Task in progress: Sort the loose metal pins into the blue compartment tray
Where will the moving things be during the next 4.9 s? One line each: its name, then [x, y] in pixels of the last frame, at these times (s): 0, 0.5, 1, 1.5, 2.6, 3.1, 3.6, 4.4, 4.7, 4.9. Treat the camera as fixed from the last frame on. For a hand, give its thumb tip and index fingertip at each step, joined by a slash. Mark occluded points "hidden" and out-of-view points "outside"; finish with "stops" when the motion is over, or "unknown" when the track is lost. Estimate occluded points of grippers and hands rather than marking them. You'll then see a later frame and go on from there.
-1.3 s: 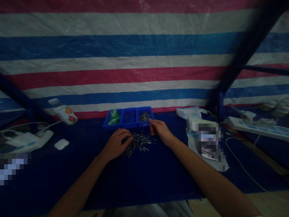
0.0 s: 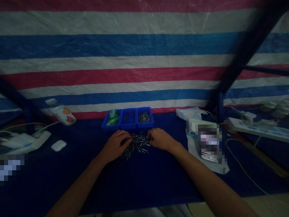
right hand: [153, 139]/[149, 139] [155, 140]/[150, 138] [150, 127]/[149, 123] [149, 121]/[152, 127] [148, 140]/[142, 138] [147, 137]/[142, 134] [146, 132]/[144, 134] [150, 118]/[153, 127] [147, 124]/[147, 127] [147, 142]/[144, 136]

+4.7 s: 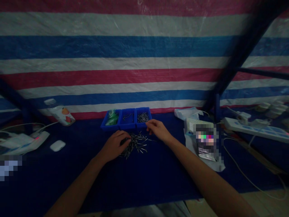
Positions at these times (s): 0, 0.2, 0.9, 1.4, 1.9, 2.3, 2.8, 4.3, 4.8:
right hand: [146, 124]/[145, 126] [146, 141]/[143, 136] [148, 137]/[140, 135] [139, 141]/[133, 140] [136, 143]/[129, 138] [136, 144]/[129, 138] [141, 125]/[142, 131] [145, 137]/[139, 135] [137, 138]/[135, 136]

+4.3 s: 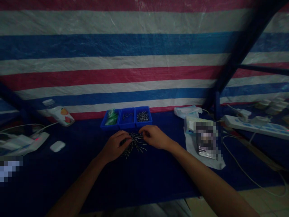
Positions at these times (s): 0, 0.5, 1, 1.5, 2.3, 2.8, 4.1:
right hand: [145, 136]/[138, 135] [137, 137]/[134, 136] [138, 136]/[134, 135] [139, 135]/[135, 137] [135, 144]/[129, 142] [138, 142]/[133, 140] [146, 134]/[142, 133]

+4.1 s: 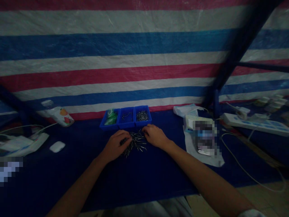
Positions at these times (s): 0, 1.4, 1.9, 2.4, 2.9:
right hand: [146, 133]/[142, 132] [151, 132]/[145, 131] [144, 125]/[141, 125] [146, 118]/[148, 124] [145, 136]/[142, 133]

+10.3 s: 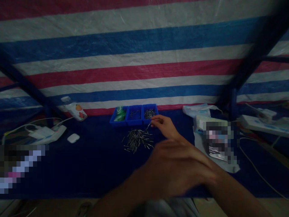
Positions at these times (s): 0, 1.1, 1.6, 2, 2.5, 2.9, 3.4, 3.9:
metal pin: hidden hidden hidden hidden [147, 124] [153, 123] hidden hidden
right hand: [152, 121]/[150, 119] [148, 132]/[144, 131] [152, 131]/[149, 132] [152, 129]/[148, 129] [149, 122]/[148, 122] [156, 117]/[158, 122] [155, 116]/[155, 120] [151, 134]/[146, 132]

